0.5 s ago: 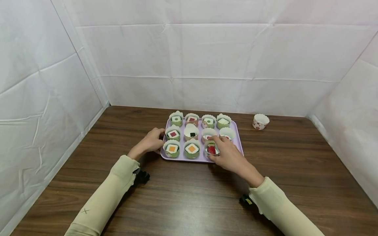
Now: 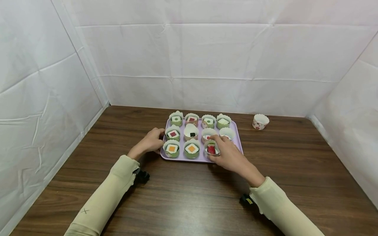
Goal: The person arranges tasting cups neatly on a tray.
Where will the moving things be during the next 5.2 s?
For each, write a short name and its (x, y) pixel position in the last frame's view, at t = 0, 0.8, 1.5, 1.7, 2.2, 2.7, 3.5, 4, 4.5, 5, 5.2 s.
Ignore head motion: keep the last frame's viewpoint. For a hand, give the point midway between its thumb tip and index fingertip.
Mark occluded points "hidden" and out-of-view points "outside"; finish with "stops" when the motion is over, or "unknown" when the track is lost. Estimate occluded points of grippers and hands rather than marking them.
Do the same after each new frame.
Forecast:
right hand: (210, 146) (223, 132) (247, 125) (253, 121) (258, 114) (258, 116) (260, 117) (262, 119) (258, 119) (255, 122) (255, 123)

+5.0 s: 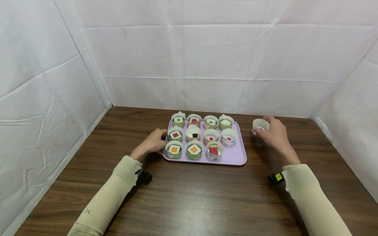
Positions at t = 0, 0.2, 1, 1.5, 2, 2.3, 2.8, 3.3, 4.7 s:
white floral paper tasting cup: (260, 127) (260, 128) (258, 133) (252, 135) (244, 140) (241, 144) (235, 149) stops
right hand: (258, 123) (257, 124) (256, 129) (249, 132) (241, 137) (238, 141) (233, 145) (232, 144) (249, 133)

